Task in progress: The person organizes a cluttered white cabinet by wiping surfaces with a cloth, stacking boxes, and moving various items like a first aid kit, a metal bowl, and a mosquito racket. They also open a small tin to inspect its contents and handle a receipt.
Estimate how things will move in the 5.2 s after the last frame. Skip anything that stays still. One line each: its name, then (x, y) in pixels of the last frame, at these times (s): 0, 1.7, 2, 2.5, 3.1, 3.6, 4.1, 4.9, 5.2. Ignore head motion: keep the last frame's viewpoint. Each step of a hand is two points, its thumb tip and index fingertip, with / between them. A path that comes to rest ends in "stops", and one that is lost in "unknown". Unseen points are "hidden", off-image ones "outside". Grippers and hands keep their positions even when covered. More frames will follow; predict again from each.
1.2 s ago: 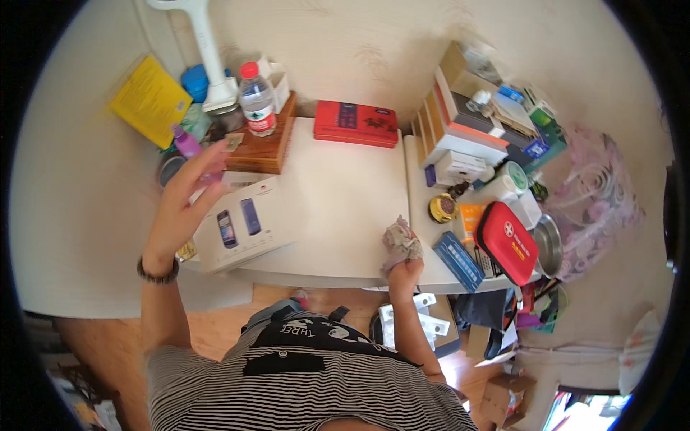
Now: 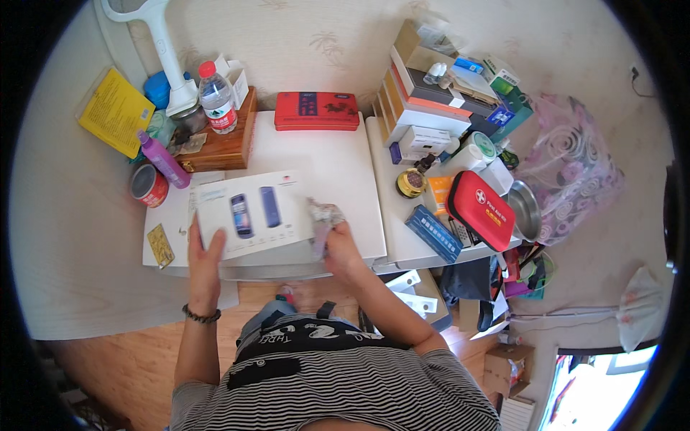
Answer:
white phone box: (253, 219) (332, 183) (330, 187) (327, 193) (326, 193) (318, 99) stops
grey-purple cleaning cloth: (322, 221) (394, 203) (391, 203) (389, 206) (381, 217) (373, 120) (368, 126) stops
left hand: (221, 232)/(207, 209) (293, 159)/(298, 159) (288, 179)/(294, 173) (283, 175)/(284, 166) (290, 203)/(280, 184) (284, 104)/(281, 93) (286, 97)/(287, 96) (301, 114)/(287, 100) (300, 113)/(284, 99)
right hand: (316, 227)/(313, 207) (391, 200)/(388, 180) (389, 210)/(384, 188) (386, 211)/(381, 202) (377, 214)/(375, 201) (369, 120)/(367, 113) (371, 119)/(366, 115) (368, 126)/(364, 125) (369, 120)/(363, 120)

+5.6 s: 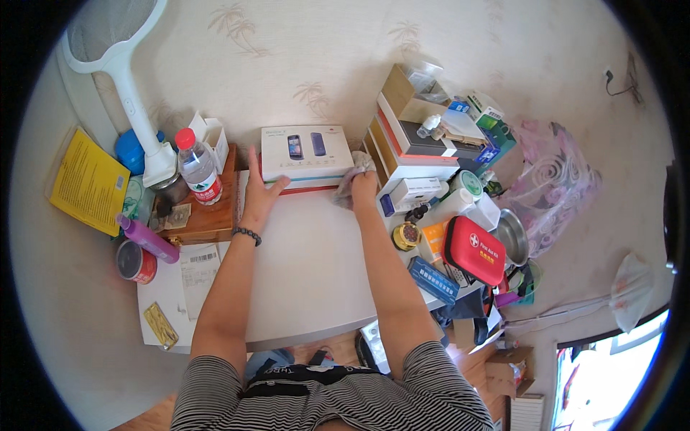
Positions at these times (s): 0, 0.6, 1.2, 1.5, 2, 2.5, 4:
grey-purple cleaning cloth: (354, 176) (356, 187) (359, 189) (345, 179) (329, 191) (328, 174) (435, 309)
left hand: (290, 176)/(261, 147) (296, 183)/(272, 150) (282, 165)/(269, 147) (280, 162)/(277, 147) (280, 163)/(277, 147) (280, 163)/(279, 148) (286, 185)/(279, 157)
right hand: (363, 173)/(357, 172) (361, 192)/(354, 189) (360, 191)/(364, 182) (337, 183)/(352, 175) (329, 189)/(333, 184) (325, 174)/(328, 168) (439, 296)/(443, 285)

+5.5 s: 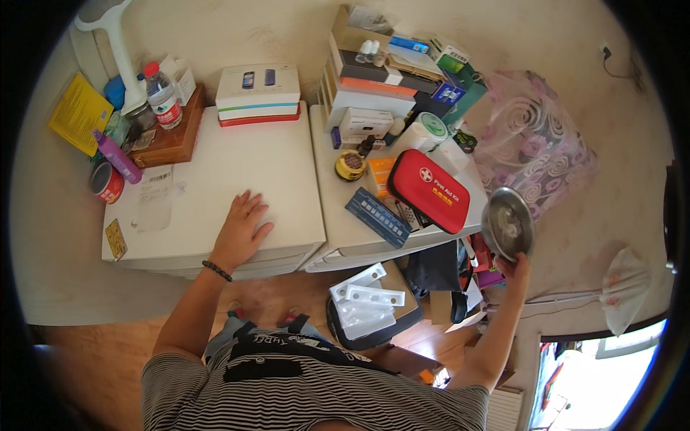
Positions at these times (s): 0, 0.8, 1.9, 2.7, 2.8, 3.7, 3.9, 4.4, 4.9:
grey-purple cleaning cloth: (509, 224) (509, 224) (351, 205) (353, 169) (341, 178) (347, 173) (343, 174) (340, 153) (329, 158)
metal bowl: (508, 224) (358, 241) (303, 192) stops
left hand: (271, 224)/(267, 209) (213, 232)/(213, 232) (213, 233)/(215, 230) (318, 166)/(338, 157) (321, 156)/(338, 156) (337, 168)/(340, 170) (336, 161)/(337, 163) (309, 110)/(334, 139) (330, 149)/(343, 138)
right hand: (520, 254)/(512, 252) (387, 280)/(380, 274) (322, 214)/(325, 200) (336, 173)/(341, 160) (329, 186)/(333, 171) (332, 186)/(338, 179) (324, 183)/(335, 169) (322, 158)/(333, 137) (350, 171)/(369, 150)

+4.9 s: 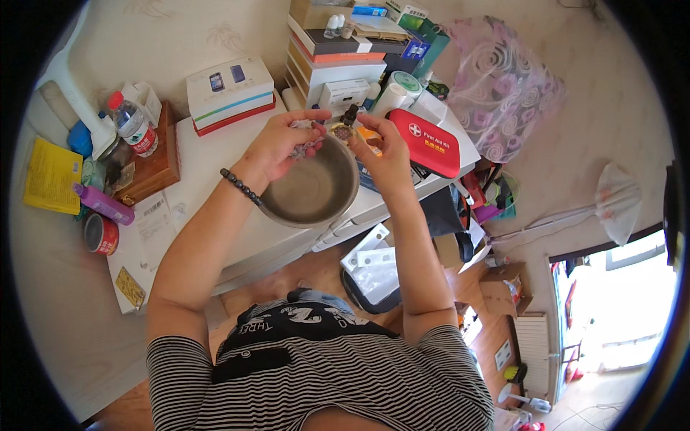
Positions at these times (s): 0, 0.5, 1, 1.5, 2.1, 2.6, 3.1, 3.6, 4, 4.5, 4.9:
grey-purple cleaning cloth: (306, 138) (320, 120) (309, 138) (298, 158) (214, 182) (244, 150) (264, 149) (223, 173) (270, 204) (213, 239) (250, 214)
metal bowl: (307, 180) (307, 180) (307, 180) (307, 180) (307, 180) (307, 180) (316, 178) (314, 173) (317, 154) (307, 154) (305, 157)
left hand: (320, 129)/(328, 116) (344, 112)/(329, 135) (342, 132)/(340, 141) (310, 174)/(300, 137) (186, 179)/(180, 177) (262, 146)/(251, 132) (272, 163)/(284, 146) (239, 186)/(234, 161) (279, 232)/(283, 211) (223, 232)/(225, 225) (263, 231)/(259, 208)
right hand: (344, 144)/(356, 121) (345, 145)/(345, 136) (339, 148)/(338, 139) (304, 178)/(302, 149) (243, 149)/(250, 129) (302, 207)/(302, 194) (356, 200)/(367, 192) (343, 195)/(334, 201) (346, 179)/(336, 183) (334, 178)/(326, 183) (337, 176)/(329, 186)

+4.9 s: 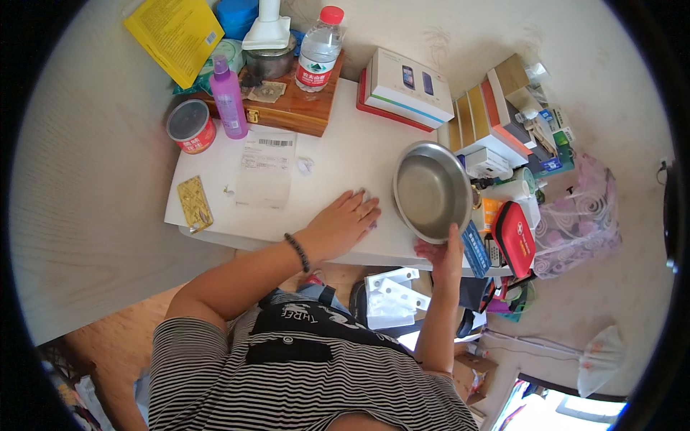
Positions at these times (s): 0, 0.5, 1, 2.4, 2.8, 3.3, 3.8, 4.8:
grey-purple cleaning cloth: (364, 210) (304, 216) (297, 217) (296, 212) (299, 221) (274, 166) (250, 152) (240, 162)
white paper receipt: (266, 169) (266, 169) (266, 169) (276, 158) (285, 155) (308, 151) (316, 159) (325, 170)
left hand: (368, 232)/(375, 211) (307, 235)/(317, 217) (297, 234)/(311, 219) (296, 234)/(310, 218) (295, 232)/(310, 217) (281, 185)/(285, 166) (265, 166)/(266, 147) (288, 161)/(292, 154)
right hand: (453, 227)/(436, 228) (316, 178)/(311, 162) (308, 157)/(315, 154) (314, 142)/(318, 141) (325, 134)/(329, 133) (341, 133)/(346, 135) (351, 138)/(354, 139) (361, 150)/(366, 151)

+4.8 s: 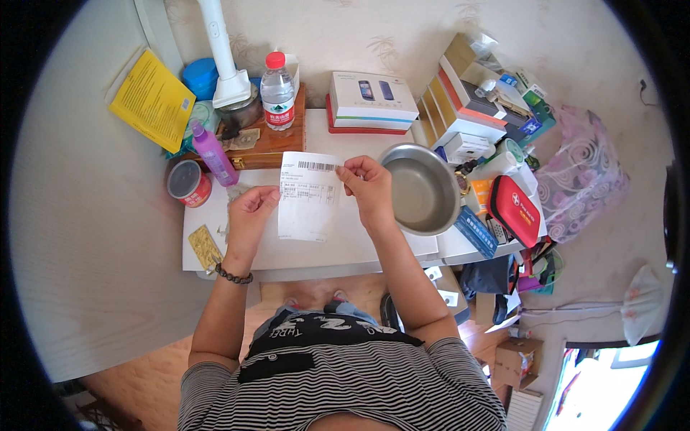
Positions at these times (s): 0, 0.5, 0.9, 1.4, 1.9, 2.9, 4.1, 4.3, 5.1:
white paper receipt: (309, 195) (311, 196) (313, 199) (313, 212) (312, 236) (323, 247) (524, 93) (512, 92) (512, 92)
left hand: (277, 195)/(279, 189) (279, 193)/(281, 190) (282, 198)/(283, 191) (281, 205)/(283, 200) (301, 215)/(301, 204) (317, 223)/(317, 220) (325, 219)/(329, 209) (308, 227)/(311, 216) (303, 228)/(306, 211)
right hand: (337, 170)/(342, 170) (335, 198)/(334, 194) (338, 202)/(335, 194) (339, 204)/(336, 197) (329, 217)/(327, 209) (334, 221)/(335, 215) (526, 96)/(528, 100) (516, 89)/(521, 93) (328, 212)/(325, 212)

